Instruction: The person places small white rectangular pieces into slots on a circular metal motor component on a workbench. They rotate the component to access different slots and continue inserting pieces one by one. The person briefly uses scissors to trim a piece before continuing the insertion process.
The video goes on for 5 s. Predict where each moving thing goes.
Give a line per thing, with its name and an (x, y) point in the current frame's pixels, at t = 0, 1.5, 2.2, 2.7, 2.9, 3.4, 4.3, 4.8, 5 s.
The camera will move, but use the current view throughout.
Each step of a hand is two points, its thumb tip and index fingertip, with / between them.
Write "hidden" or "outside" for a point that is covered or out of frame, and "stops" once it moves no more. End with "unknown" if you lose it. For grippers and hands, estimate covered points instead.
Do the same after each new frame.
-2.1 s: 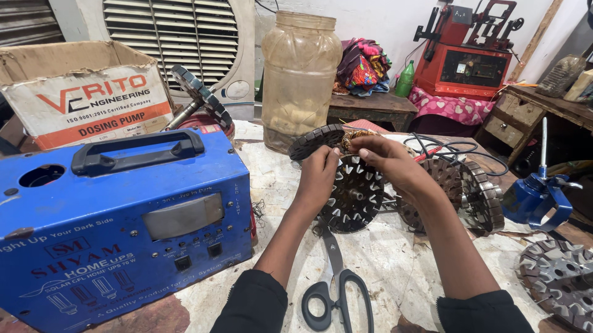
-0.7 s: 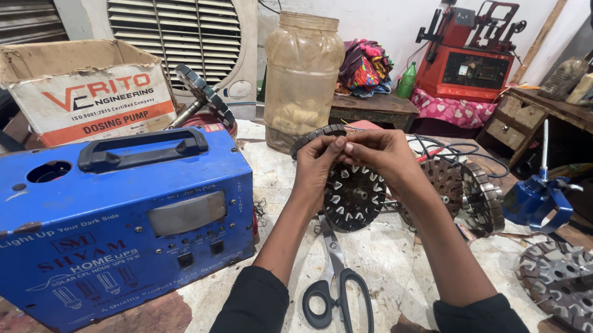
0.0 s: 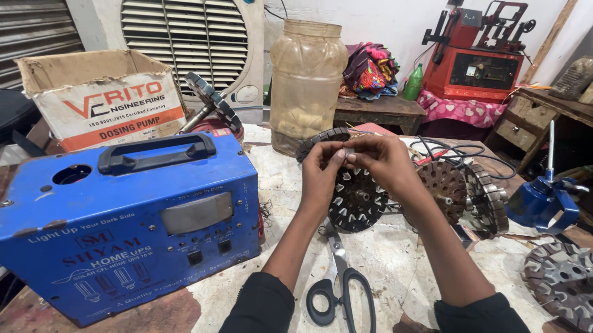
small white insulation piece: (347, 152) (352, 165) (349, 165) (351, 165) (351, 166) stops
left hand: (343, 149)/(344, 146) (349, 167)/(349, 165) (342, 169)/(344, 161) (345, 168)/(347, 160) (345, 168)/(346, 161) stops
right hand: (351, 156)/(346, 147) (356, 166)/(356, 165) (360, 167)/(353, 159) (357, 163)/(358, 157) (354, 165)/(354, 159) (355, 162)/(356, 158) (358, 166)/(350, 157) (353, 163)/(351, 156) (350, 163)/(351, 160)

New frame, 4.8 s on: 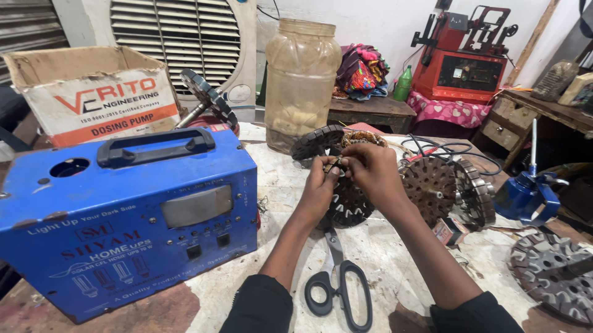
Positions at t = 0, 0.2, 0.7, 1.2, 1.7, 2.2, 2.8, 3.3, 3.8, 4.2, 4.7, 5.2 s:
small white insulation piece: (342, 164) (340, 163) (337, 164) (337, 166) (341, 163) (340, 164) (342, 164) (341, 164) (342, 164) (348, 161) (355, 157) (357, 158)
left hand: (337, 168)/(339, 162) (336, 167)/(337, 162) (328, 161)/(337, 165) (328, 163)/(334, 166) (332, 161)/(336, 164) (332, 161)/(336, 164) (334, 161)/(336, 164) (334, 161)/(336, 164) (335, 161)/(337, 164) (348, 162)/(335, 167) (351, 164)/(338, 164) (354, 168)/(341, 166)

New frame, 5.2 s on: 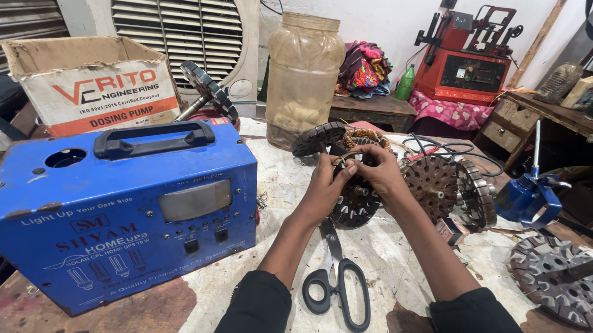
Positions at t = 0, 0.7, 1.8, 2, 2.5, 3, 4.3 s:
left hand: (354, 166)/(341, 164) (350, 162)/(340, 165) (344, 163)/(331, 165) (345, 162)/(331, 164) (328, 158)/(336, 163) (329, 161)/(333, 166) (329, 164)/(333, 168)

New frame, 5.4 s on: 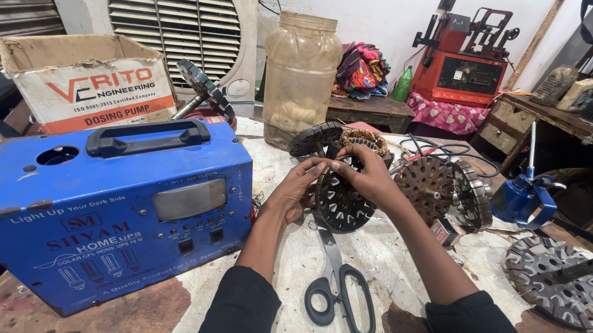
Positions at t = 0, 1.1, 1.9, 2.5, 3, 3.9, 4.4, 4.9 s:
left hand: (323, 164)/(329, 166) (330, 168)/(335, 171) (333, 167)/(336, 170) (333, 165)/(335, 172) (338, 177)/(344, 179) (333, 167)/(336, 168) (339, 172)/(342, 173) (333, 171)/(335, 170)
right hand: (333, 165)/(341, 156) (346, 169)/(342, 161) (346, 168)/(343, 160) (350, 167)/(343, 160) (348, 167)/(341, 160) (350, 168)/(342, 161) (353, 169)/(345, 161) (354, 174)/(344, 155)

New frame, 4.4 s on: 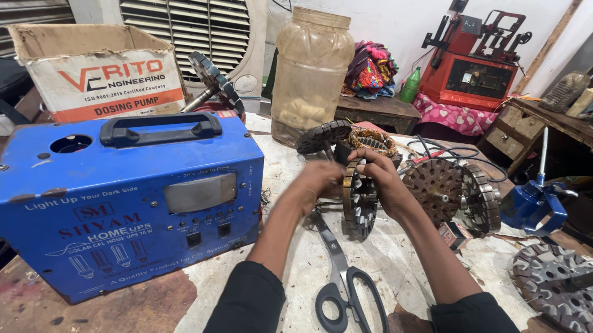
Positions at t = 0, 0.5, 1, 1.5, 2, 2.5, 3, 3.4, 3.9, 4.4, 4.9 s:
left hand: (345, 171)/(348, 172) (339, 170)/(341, 169) (343, 176)/(345, 173) (345, 168)/(348, 170) (338, 164)/(347, 170) (339, 165)/(345, 169) (340, 167)/(349, 174) (339, 166)/(342, 168) (345, 166)/(351, 170) (298, 153)/(297, 152) (301, 182)/(287, 176)
right hand: (359, 169)/(351, 160) (360, 174)/(350, 154) (361, 179)/(363, 172) (363, 172)/(363, 165) (356, 166)/(356, 169) (356, 164)/(357, 167) (355, 165)/(356, 167) (355, 165)/(356, 163) (359, 166)/(345, 160) (357, 162)/(352, 157) (369, 155)/(372, 157)

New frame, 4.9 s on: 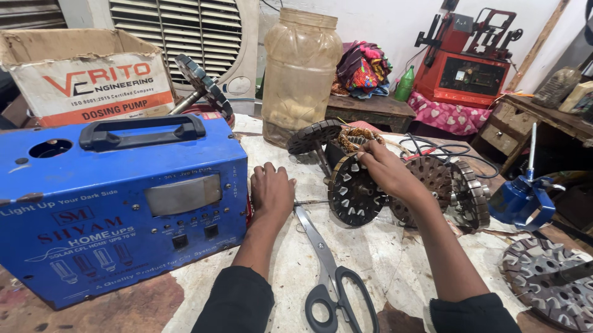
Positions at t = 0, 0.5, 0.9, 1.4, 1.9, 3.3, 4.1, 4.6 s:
small white insulation piece: hidden hidden hidden (315, 147) (342, 143) (339, 154) (333, 152) (333, 169)
left hand: (294, 183)/(281, 176) (277, 183)/(275, 179) (282, 189)/(277, 183) (316, 148)/(315, 145) (337, 148)/(338, 143) (336, 157)/(338, 148) (330, 149)/(333, 145) (325, 174)/(325, 171)
right hand: (361, 154)/(365, 156) (360, 153)/(362, 155) (358, 153)/(361, 156) (357, 147)/(355, 138) (348, 143)/(338, 147) (344, 156)/(338, 152) (339, 159)/(338, 147) (343, 175)/(342, 167)

